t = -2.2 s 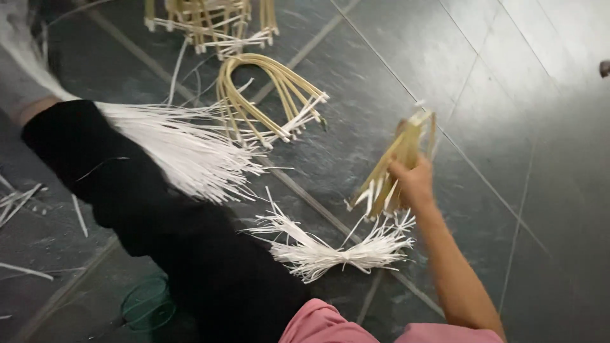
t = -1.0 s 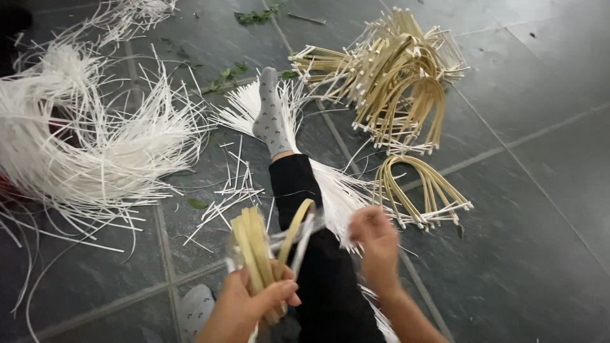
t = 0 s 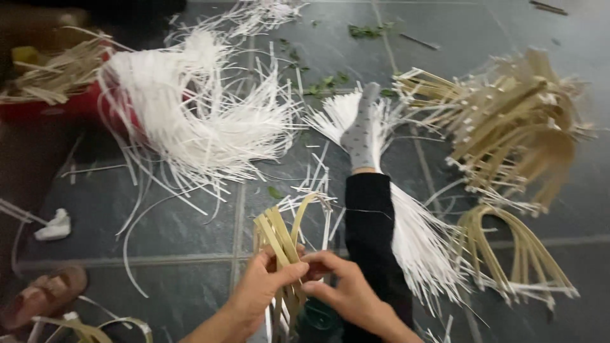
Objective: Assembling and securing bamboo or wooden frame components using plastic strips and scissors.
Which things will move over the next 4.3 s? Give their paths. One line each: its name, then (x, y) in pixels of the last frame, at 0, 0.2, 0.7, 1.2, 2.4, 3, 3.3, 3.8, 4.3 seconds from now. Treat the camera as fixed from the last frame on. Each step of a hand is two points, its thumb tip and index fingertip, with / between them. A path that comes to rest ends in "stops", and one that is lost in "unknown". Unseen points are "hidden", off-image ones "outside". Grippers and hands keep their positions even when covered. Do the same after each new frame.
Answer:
bunch of U-shaped bamboo frames: (283, 250) (266, 248) (265, 254) (266, 247) (243, 263) (252, 254) (257, 253) (261, 254) (266, 250)
U-shaped bamboo frame with white crossbar: hidden hidden hidden hidden (309, 168) (293, 174) stops
left hand: (298, 264)/(300, 252) (278, 264)/(284, 250) (272, 277)/(275, 261) (274, 284)/(279, 269) (253, 276)/(262, 260) (264, 282)/(271, 263) (267, 277)/(269, 265) (266, 279)/(273, 264) (269, 283)/(276, 270)
right hand: (311, 284)/(307, 264) (292, 276)/(290, 261) (291, 283)/(285, 269) (287, 293)/(283, 282) (335, 205)/(327, 201) (279, 288)/(277, 274) (285, 285)/(282, 273) (287, 289)/(290, 270) (288, 292)/(291, 276)

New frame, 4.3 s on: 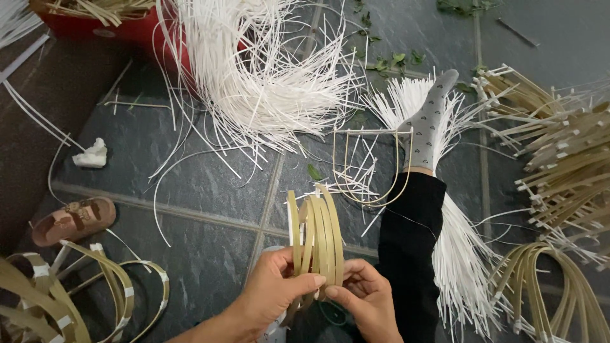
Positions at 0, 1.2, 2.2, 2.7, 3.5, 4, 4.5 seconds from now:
bunch of U-shaped bamboo frames: (316, 240) (317, 242) (312, 242) (312, 245) (296, 239) (298, 242) (305, 230)
U-shaped bamboo frame with white crossbar: hidden hidden hidden hidden (398, 166) (385, 170) (385, 170)
left hand: (319, 279)/(326, 266) (322, 280)/(326, 268) (319, 277)/(325, 265) (318, 276)/(323, 266) (317, 273)/(320, 257) stops
right hand: (331, 289)/(335, 272) (333, 290)/(333, 275) (330, 288)/(329, 272) (327, 288)/(324, 272) (387, 205)/(387, 197) (315, 287)/(319, 264) (320, 274)/(319, 263)

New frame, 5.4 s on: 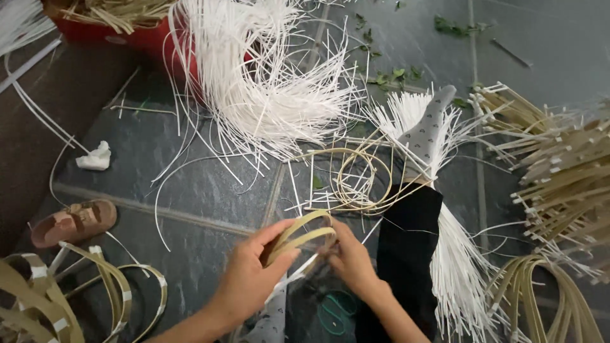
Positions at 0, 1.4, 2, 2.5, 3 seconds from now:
bunch of U-shaped bamboo frames: (300, 240) (314, 219) (317, 246) (305, 276) (326, 273)
left hand: (293, 252)/(292, 223) (284, 225)/(297, 210) (303, 261)/(306, 272) (311, 318)/(306, 318) outside
right hand: (322, 249)/(328, 218) (350, 217)/(346, 193) (339, 252)/(333, 216) (339, 247)/(342, 238) (362, 265)/(375, 255)

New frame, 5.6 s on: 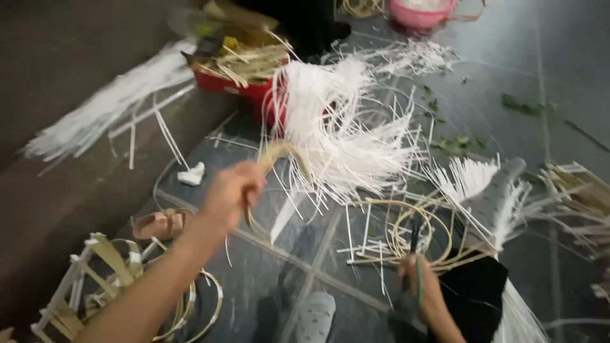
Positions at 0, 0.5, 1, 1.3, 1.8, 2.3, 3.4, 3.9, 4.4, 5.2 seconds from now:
bunch of U-shaped bamboo frames: (278, 176) (297, 106) (326, 85) (337, 77) (347, 90) (353, 88) (363, 88) (324, 204) (342, 284) (338, 307)
green-handled scissors: (416, 262) (393, 239) (369, 214) (353, 198) (342, 176) (345, 176) (349, 181) (364, 268) outside outside
left hand: (263, 181)/(264, 182) (268, 77)/(276, 82) (294, 61)/(303, 67) (307, 53)/(314, 61) (321, 63)/(321, 73) (329, 62)/(333, 72) (341, 65)/(351, 74) (319, 195)/(324, 203) (331, 279)/(333, 290) (324, 295)/(324, 309)

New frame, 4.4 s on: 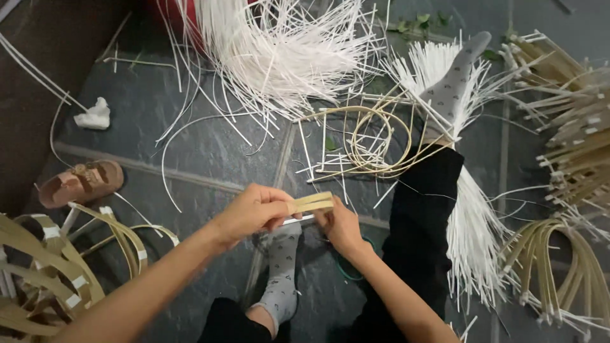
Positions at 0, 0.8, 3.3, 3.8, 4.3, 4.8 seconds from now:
bunch of U-shaped bamboo frames: (307, 206) (307, 227) (301, 237) (300, 235) stops
left hand: (291, 207)/(296, 217) (287, 225)/(288, 237) (277, 241)/(268, 253) (284, 240)/(295, 222) (281, 238)/(296, 230) (286, 238)/(294, 239)
right hand: (315, 216)/(325, 199) (332, 224)/(332, 217) unknown

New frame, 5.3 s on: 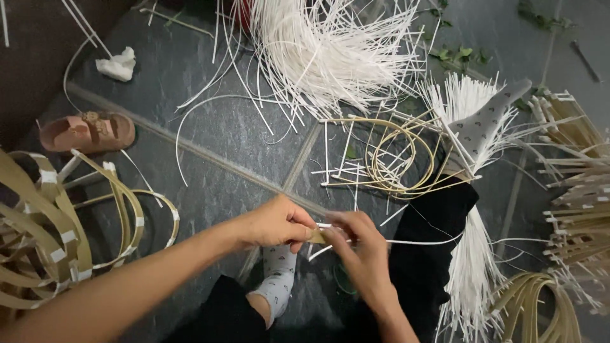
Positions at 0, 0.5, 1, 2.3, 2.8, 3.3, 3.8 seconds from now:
long white plastic strip: (396, 242) (389, 253) (380, 258) (357, 195) (306, 206) (290, 234) (314, 244)
left hand: (309, 235)/(317, 238) (308, 233)/(310, 242) (316, 231)/(302, 242) (310, 238)/(307, 242) (308, 237)/(302, 243) (308, 239)/(298, 246) (308, 237)/(309, 235)
right hand: (332, 232)/(335, 223) (318, 241)/(316, 231) (308, 262)/(305, 254) (372, 155)/(379, 168) (303, 263)/(310, 257) (314, 212)/(319, 215) (305, 217)/(304, 222)

